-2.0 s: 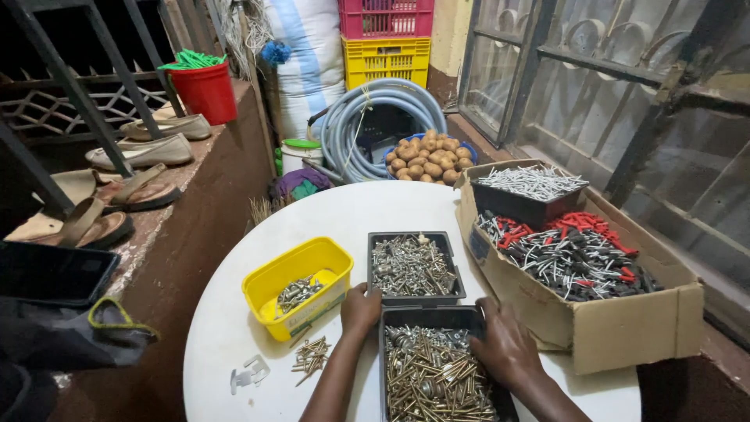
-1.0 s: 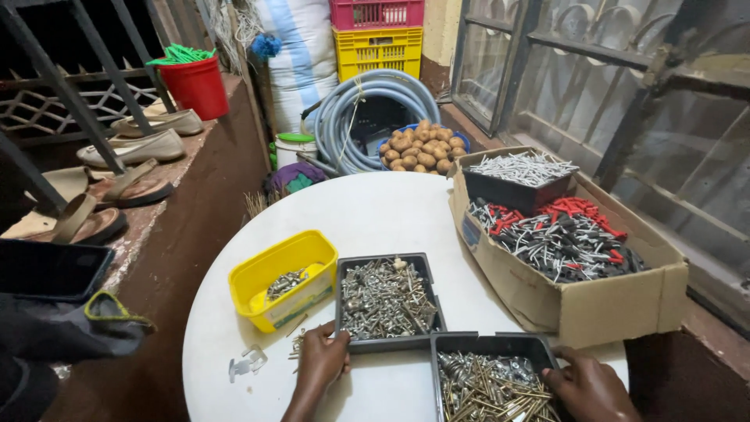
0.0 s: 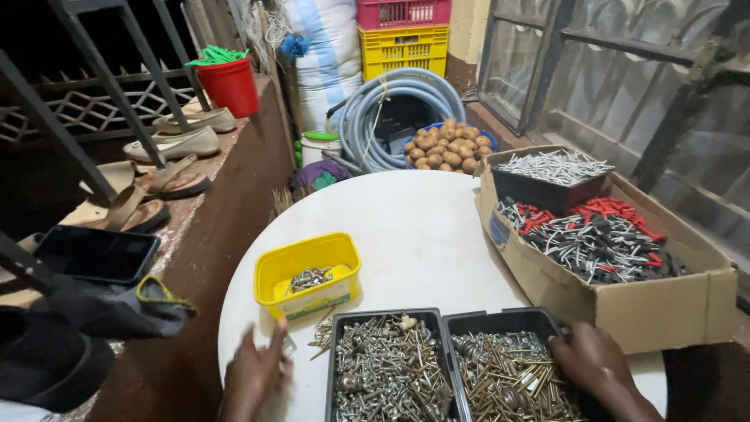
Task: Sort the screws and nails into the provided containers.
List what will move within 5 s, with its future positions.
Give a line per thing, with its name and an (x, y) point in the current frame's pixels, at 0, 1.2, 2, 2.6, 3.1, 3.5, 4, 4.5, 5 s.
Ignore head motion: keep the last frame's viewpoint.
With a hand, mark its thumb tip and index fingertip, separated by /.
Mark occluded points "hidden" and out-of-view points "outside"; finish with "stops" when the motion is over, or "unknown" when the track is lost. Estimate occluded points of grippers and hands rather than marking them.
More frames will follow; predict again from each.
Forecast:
black tray of brass screws: (516, 369) (517, 362) (541, 363) stops
small pile of brass screws: (322, 334) (328, 343) (411, 297) (405, 287) (419, 276) stops
handful of long brass screws: hidden hidden hidden hidden hidden hidden hidden (402, 328) (376, 326)
left hand: (286, 323)/(281, 353) (348, 355)/(354, 317) (411, 311)/(421, 281) (401, 294)/(397, 263) (399, 303)/(399, 287) (418, 327)/(419, 302) (370, 302)/(384, 313) (398, 303)/(417, 306) (370, 304)/(390, 301)
right hand: (554, 339)/(555, 335) (536, 348)/(531, 328) (499, 334)/(494, 319) (421, 287)/(421, 281) (424, 340)/(430, 333) (415, 315)/(421, 324) (426, 375)/(422, 363) (410, 320)/(413, 314) (421, 365)/(422, 361)

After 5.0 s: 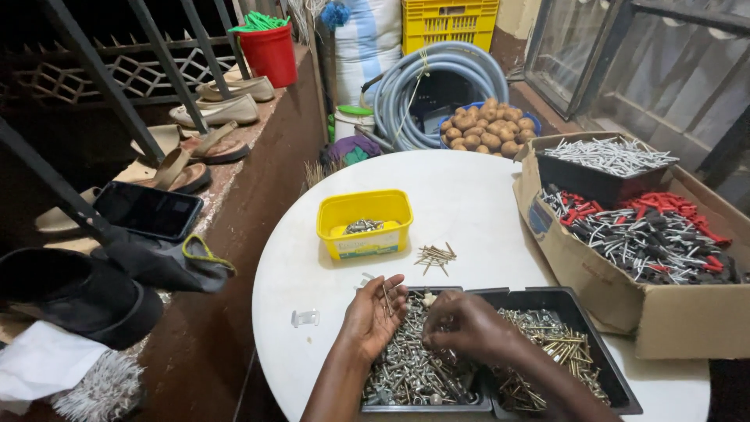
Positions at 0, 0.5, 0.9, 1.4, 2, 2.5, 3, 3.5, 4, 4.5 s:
handful of long brass screws: (387, 300) (386, 309) (386, 310) (396, 304) (380, 308) (380, 314) (402, 310) (407, 308) (433, 256) hidden
left hand: (383, 278)/(402, 278) (394, 283)/(402, 279) (393, 284)/(399, 279) (394, 278)/(409, 281) (386, 283)/(394, 278) (389, 288)/(394, 282) (402, 289)/(411, 283) (396, 281)/(414, 283) (436, 242)/(448, 242) (442, 260)/(462, 240)
right hand: (427, 341)/(427, 337) (413, 296)/(412, 287) (416, 291)/(419, 288) (410, 281)/(412, 270) (449, 333)/(448, 332) (435, 318)/(435, 317) (418, 292)/(416, 288) (418, 287)/(416, 279) (509, 318)/(507, 304) (544, 335)/(536, 323)

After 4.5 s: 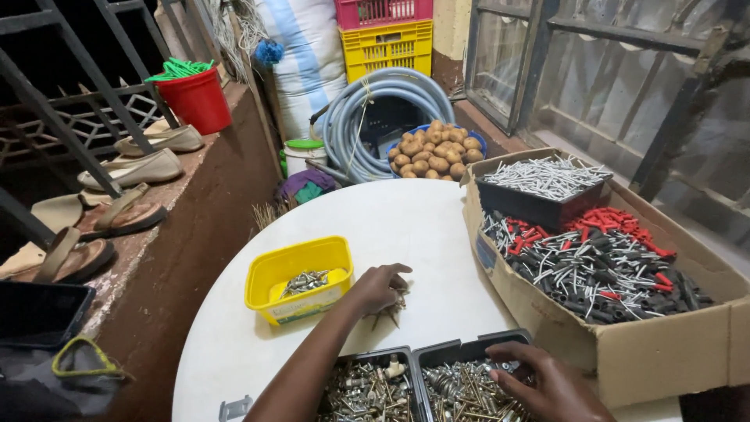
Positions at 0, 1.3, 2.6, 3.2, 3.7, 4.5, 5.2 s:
handful of short silver screws: hidden hidden hidden hidden (311, 397) (325, 387) (295, 394)
left hand: (392, 297)/(411, 273) (331, 361)/(334, 343) (351, 412)/(356, 395) (350, 385)/(348, 380) (315, 360)/(323, 386) (312, 365)/(335, 362) (285, 367)/(305, 354)
right hand: (492, 370)/(486, 357) outside/(349, 418) (362, 417)/(368, 409) (384, 402)/(382, 394) (382, 410)/(386, 406) (331, 393)/(325, 371) outside

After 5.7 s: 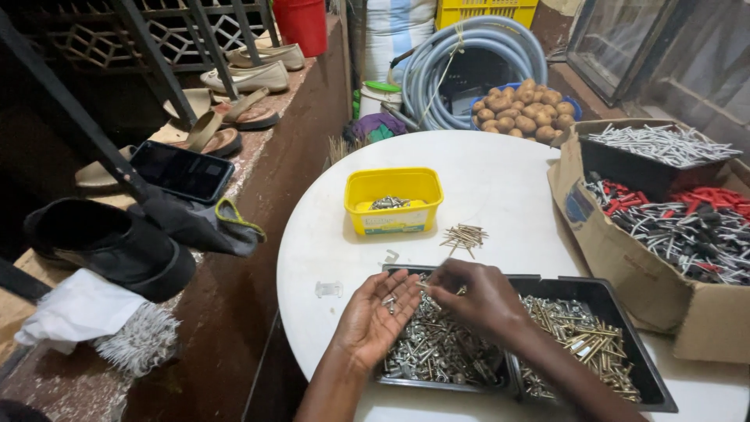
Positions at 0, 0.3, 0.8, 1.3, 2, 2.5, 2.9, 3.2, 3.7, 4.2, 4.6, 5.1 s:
left hand: (385, 274)/(401, 272) (372, 264)/(394, 262) (365, 264)/(391, 263) (369, 266)/(392, 264) (379, 270)/(395, 266) (373, 270)/(387, 267) (372, 272)/(386, 268) (386, 272)/(401, 270) (402, 275)/(411, 264) (388, 274)/(398, 263) (381, 277)/(392, 266) (396, 273)/(403, 265)
right hand: (428, 298)/(428, 292) (426, 356)/(419, 352) (438, 369)/(436, 364) (459, 349)/(456, 354) (427, 360)/(420, 355) (415, 355)/(409, 339) (420, 337)/(420, 334) (429, 287)/(424, 281) (476, 383)/(491, 370) (474, 321)/(475, 315) (448, 287)/(443, 285) (428, 268)/(424, 257)

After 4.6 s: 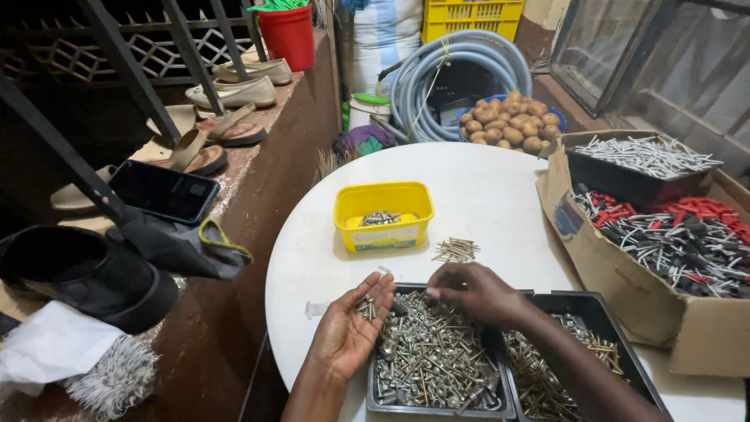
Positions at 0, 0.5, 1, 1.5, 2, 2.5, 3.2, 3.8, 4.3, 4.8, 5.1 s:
handful of short silver screws: (367, 307) (384, 302) (365, 304) (381, 302) (356, 301) (360, 241) hidden hidden hidden hidden hidden
round shiny metal knob: hidden hidden hidden hidden (409, 362) (409, 362) (409, 362) (409, 362) (409, 362) (460, 327) (497, 311)
left hand: (367, 287)/(378, 275) (382, 283)/(389, 275) (365, 287)/(370, 274) (373, 281)/(387, 272) (358, 282)/(364, 271) (365, 223)/(370, 219) (403, 228)/(384, 232) (408, 356)/(399, 314) (374, 294)/(409, 290) (421, 388)/(420, 344) (435, 390)/(432, 372)
right hand: (434, 295)/(430, 294) (414, 277)/(410, 266) (408, 288)/(413, 288) (391, 281)/(388, 268) (410, 360)/(416, 347) (415, 328)/(418, 320) (482, 287)/(475, 271) (673, 213)/(669, 206) (432, 344)/(419, 325) (460, 341)/(464, 329) (480, 316)/(473, 314)

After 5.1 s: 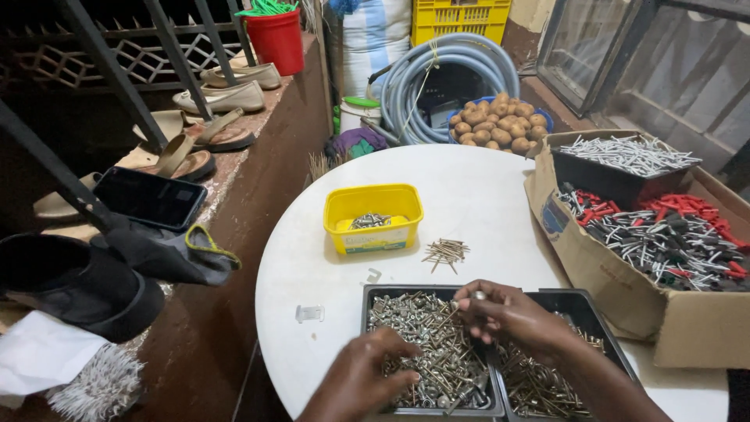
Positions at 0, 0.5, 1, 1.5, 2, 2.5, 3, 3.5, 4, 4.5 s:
round shiny metal knob: (478, 297) (477, 297) (476, 298) (467, 289) (428, 209) (412, 208) (398, 207) stops
small cream plastic piece: (457, 296) (457, 296) (457, 296) (457, 296) (457, 296) (457, 296) (457, 296) (426, 294) (396, 291) (384, 299)
left hand: (421, 375)/(418, 358) (443, 381)/(437, 385) (407, 293)/(409, 302) (379, 255)/(395, 257) (362, 226)/(358, 213) (340, 245)/(336, 234) (369, 278)/(368, 267) (389, 306)/(390, 288) (389, 277)/(412, 281) (386, 286)/(398, 283)
right hand: (464, 304)/(458, 303) (476, 364)/(480, 363) (465, 311)/(463, 300) (464, 299)/(457, 288) (421, 221)/(420, 212) (391, 204)/(395, 199) (422, 214)/(422, 213) (450, 293)/(450, 294) (436, 286)/(434, 277) (472, 346)/(464, 334)

